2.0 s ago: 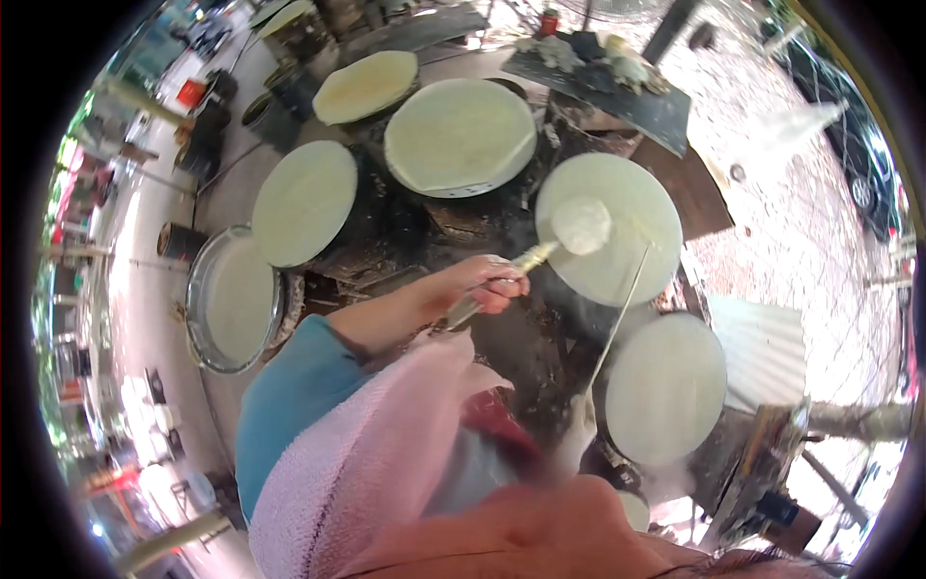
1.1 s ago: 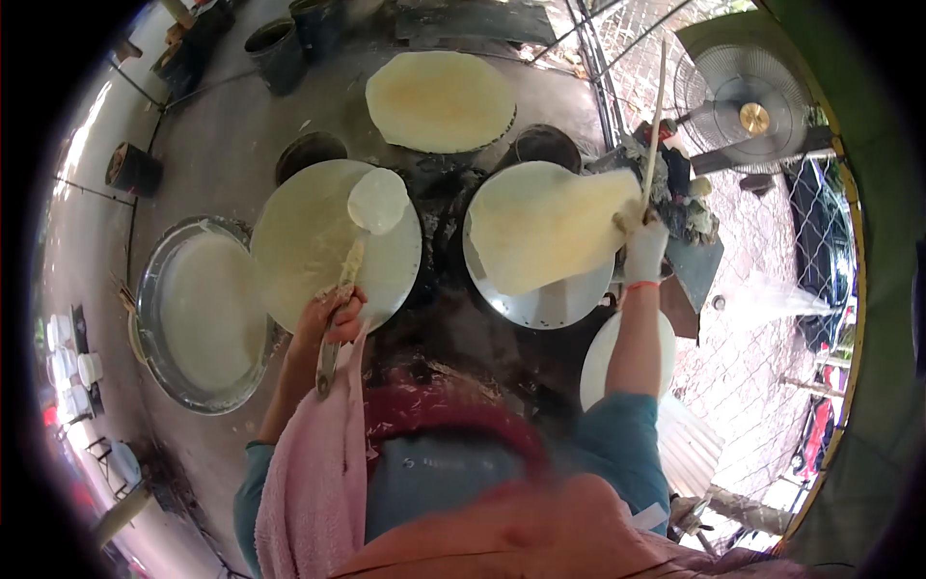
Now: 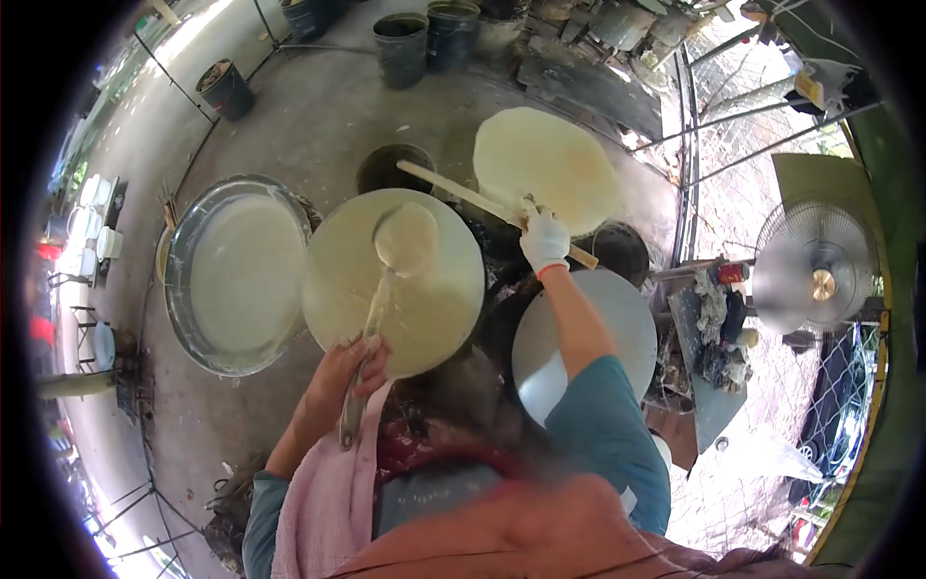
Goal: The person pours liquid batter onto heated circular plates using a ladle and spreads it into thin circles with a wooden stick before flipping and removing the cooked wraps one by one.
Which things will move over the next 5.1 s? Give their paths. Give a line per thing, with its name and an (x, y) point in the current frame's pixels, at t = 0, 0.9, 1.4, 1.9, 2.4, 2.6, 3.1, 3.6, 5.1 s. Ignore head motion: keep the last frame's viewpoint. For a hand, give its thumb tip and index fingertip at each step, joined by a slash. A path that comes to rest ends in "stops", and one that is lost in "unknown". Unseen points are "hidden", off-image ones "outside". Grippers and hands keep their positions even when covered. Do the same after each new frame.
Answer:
metal ladle: (380, 301) (613, 325) (534, 296) (491, 308) (478, 328) (460, 339) (495, 305) (473, 391) (457, 385)
long flat wooden stick: (496, 210) (614, 389) (594, 389) (595, 351) (629, 357) (588, 366) (606, 372) (563, 402) (607, 401)
left hand: (375, 335)/(389, 351) (592, 345)/(587, 331) (514, 330)/(506, 326) (478, 346)/(465, 345) (474, 371)/(461, 371) (458, 376)/(447, 380) (483, 336)/(470, 331) (447, 412)/(439, 405) (446, 429)/(440, 429)
right hand: (533, 227)/(534, 212) (583, 439)/(596, 435) (578, 416)/(575, 409) (592, 412)/(589, 403) (624, 401)/(621, 393) (609, 409)/(603, 406) (622, 405)/(617, 395) (591, 452)/(586, 445) (592, 431)/(586, 427)

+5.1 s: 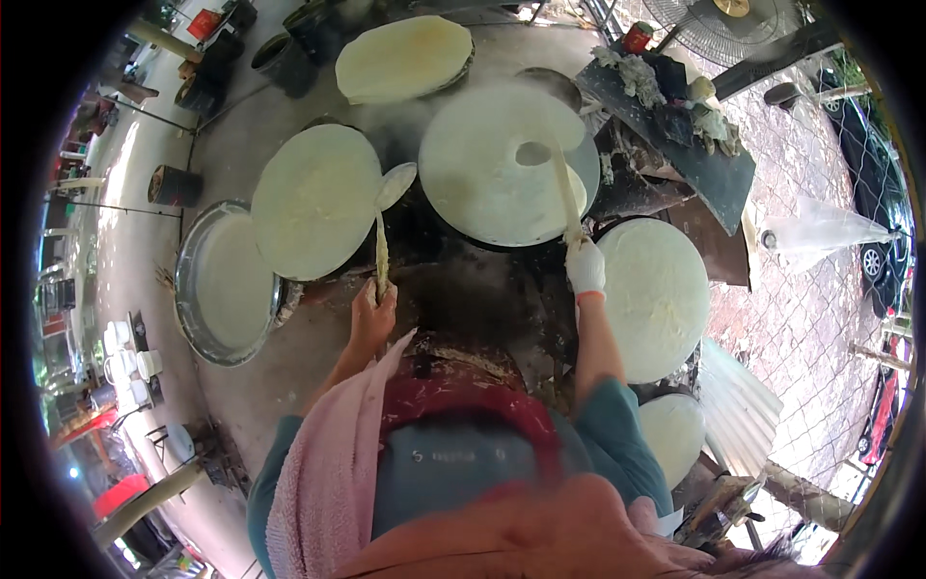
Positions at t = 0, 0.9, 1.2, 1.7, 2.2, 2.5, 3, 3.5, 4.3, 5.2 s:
metal ladle: (382, 243) (394, 241) (420, 225) (496, 140) (465, 197) (432, 186) (401, 310) (351, 368) (356, 366) (381, 349)
long flat wooden stick: (570, 206) (590, 218) (574, 232) (550, 234) (498, 223) (525, 231) (625, 375) (675, 400) (635, 374) (530, 319)
round griddle plate with wrap: (648, 300) (648, 300) (648, 300) (648, 300) (648, 300) (648, 300) (648, 300) (672, 301) (646, 297) (646, 297)
left hand: (393, 289)/(391, 294) (401, 286)/(397, 293) (429, 260)/(426, 270) (500, 159)/(491, 167) (476, 200)/(470, 205) (412, 207)/(430, 214) (380, 330)/(396, 340) (344, 389)/(353, 400) (351, 391)/(360, 401) (369, 375)/(381, 386)
right hand: (572, 243)/(569, 245) (569, 232)/(579, 222) (579, 262)/(575, 269) (567, 287)/(564, 280) (493, 274)/(490, 273) (526, 282)/(525, 278) (571, 371)/(568, 368) (673, 371)/(669, 367) (587, 361)/(588, 358) (555, 330)/(561, 335)

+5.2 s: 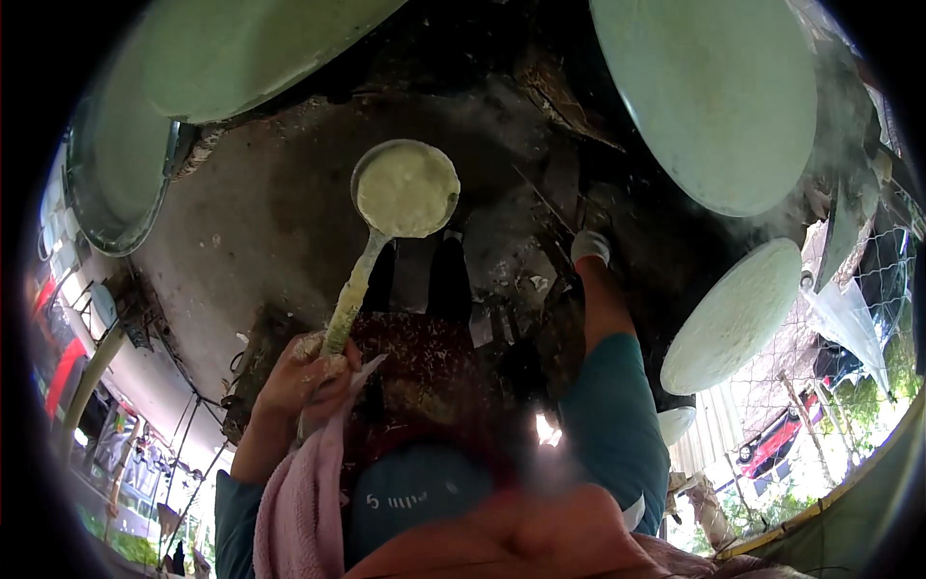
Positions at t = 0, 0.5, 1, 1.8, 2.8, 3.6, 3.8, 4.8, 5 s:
metal ladle: (357, 285) (338, 327) (113, 390) hidden (595, 528) (612, 513) (600, 513) (422, 559) (195, 468)
long flat wooden stick: (557, 217) (526, 256) outside outside (540, 488) (524, 547) hidden hidden hidden
thin round wrap: (553, 546) (553, 546) (553, 546) (553, 546) (502, 510) (503, 532) (490, 555) (456, 530) (456, 530)
left hand: (335, 353)/(355, 364) (325, 396)/(344, 403) (142, 417)/(165, 418) unknown
right hand: (584, 246)/(590, 258) (553, 292)/(557, 286) outside outside (495, 479)/(493, 482) (514, 545)/(519, 543) outside (430, 486)/(433, 483) (390, 444)/(402, 435)

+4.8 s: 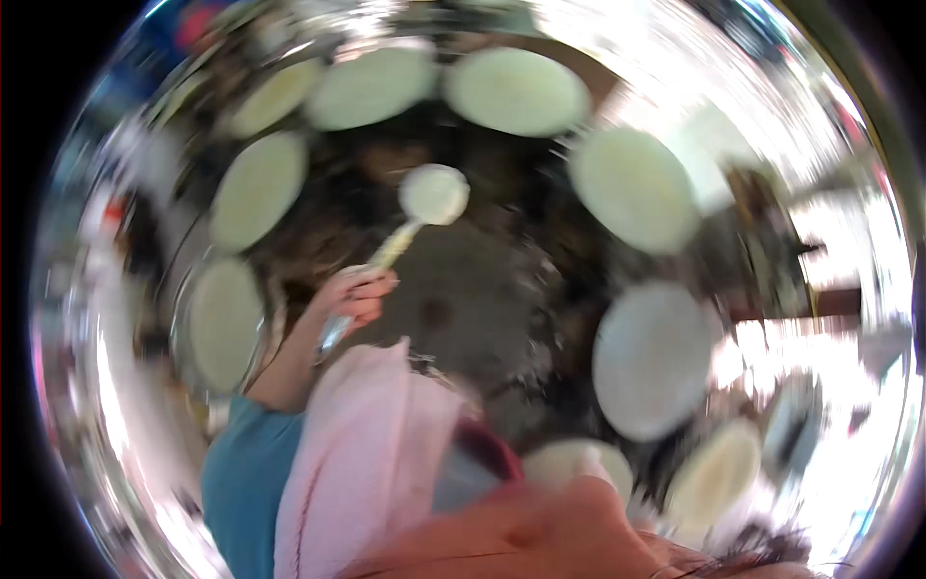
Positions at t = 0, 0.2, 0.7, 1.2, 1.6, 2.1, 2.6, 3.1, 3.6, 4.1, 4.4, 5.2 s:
metal ladle: (391, 250) (268, 292) (239, 340) (265, 350) (251, 375) (124, 351) (190, 276) (536, 330) (670, 379) (687, 305) (670, 275) (645, 248)
long flat wooden stick: hidden hidden (323, 272) (319, 307) (309, 384) (251, 274) (446, 308) (555, 458) (625, 418) (633, 421) (638, 406) (658, 412)
left hand: (375, 270)/(384, 283) (268, 305)/(279, 310) (240, 357)/(240, 358) (267, 352)/(271, 361) (250, 371)/(255, 370) (126, 357)/(134, 353) (191, 287)/(201, 301) (526, 328)/(510, 345) (658, 388)/(649, 386) (662, 305)/(662, 302) (645, 278)/(647, 276) (626, 260)/(615, 260)
right hand: (628, 446)/(634, 447) (501, 391)/(513, 385) (341, 330)/(351, 305) (340, 361)/(351, 339) (335, 410)/(338, 403) (294, 358)/(296, 329) (428, 379)/(440, 367) (505, 468)/(521, 469) (582, 424)/(591, 437) (601, 411)/(603, 412) (610, 416)/(615, 417) (636, 427)/(638, 422)

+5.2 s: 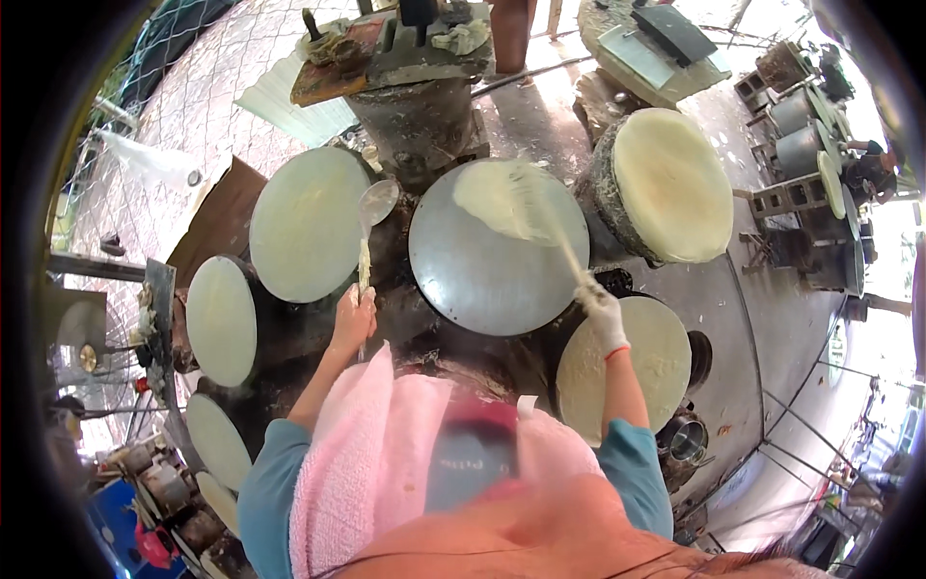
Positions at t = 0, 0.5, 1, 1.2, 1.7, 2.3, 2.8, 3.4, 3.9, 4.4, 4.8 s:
metal ladle: (365, 261) (365, 282) (368, 260) (396, 232) (410, 315) (326, 280) (331, 305) (361, 325) (370, 326) (470, 231) (512, 237)
long flat wooden stick: (569, 253) (550, 252) (524, 264) (556, 238) (535, 317) (466, 305) (522, 294) (506, 307) (560, 238) (564, 311) (518, 311)
left hand: (374, 289)/(373, 301) (377, 305)/(375, 318) (378, 280)/(368, 287) (394, 258)/(382, 259) (388, 344)/(382, 339) (323, 312)/(323, 310) (341, 336)/(341, 344) (371, 356)/(368, 365) (379, 359)/(376, 369) (468, 256)/(460, 266) (510, 255)/(502, 260)
right hand: (574, 288)/(573, 278) (570, 281)/(564, 275) (570, 290)/(563, 283) (583, 273)/(578, 260) (549, 353)/(544, 345) (456, 305)/(455, 306) (506, 332)/(508, 334) (530, 352)/(540, 339) (551, 278)/(572, 261) (550, 346)/(547, 340) (491, 357)/(486, 359)

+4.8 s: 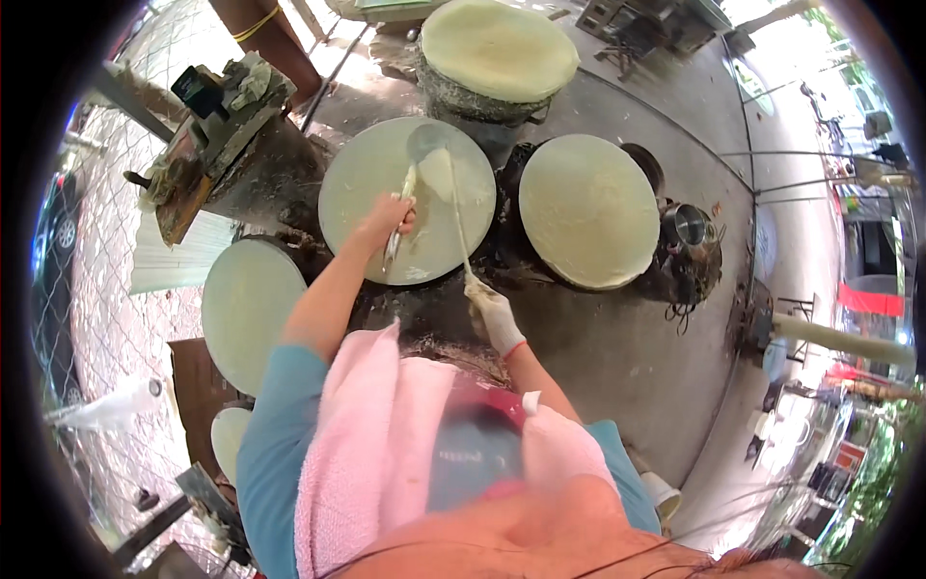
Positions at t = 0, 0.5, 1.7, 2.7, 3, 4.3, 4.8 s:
metal ladle: (408, 185) (371, 221) (444, 232) (353, 182) (369, 180) (553, 165) (537, 237)
long flat wooden stick: (462, 234) (434, 242) (670, 193) (436, 81) (441, 81) (615, 223) (641, 226)
thin round wrap: (589, 211) (589, 211) (594, 206) (495, 42) (499, 46) (535, 51) (535, 51)
left hand: (418, 200)/(415, 209) (376, 230)/(383, 227) (423, 251)/(456, 253) (355, 198)/(376, 209) (376, 196)/(397, 207) (569, 204)/(559, 195) (551, 270)/(548, 273)
right hand: (474, 288)/(472, 294) (452, 280)/(448, 286) (645, 222)/(653, 216) (479, 69)/(471, 62) (478, 83)/(474, 68) (624, 262)/(617, 260) (643, 258)/(641, 247)

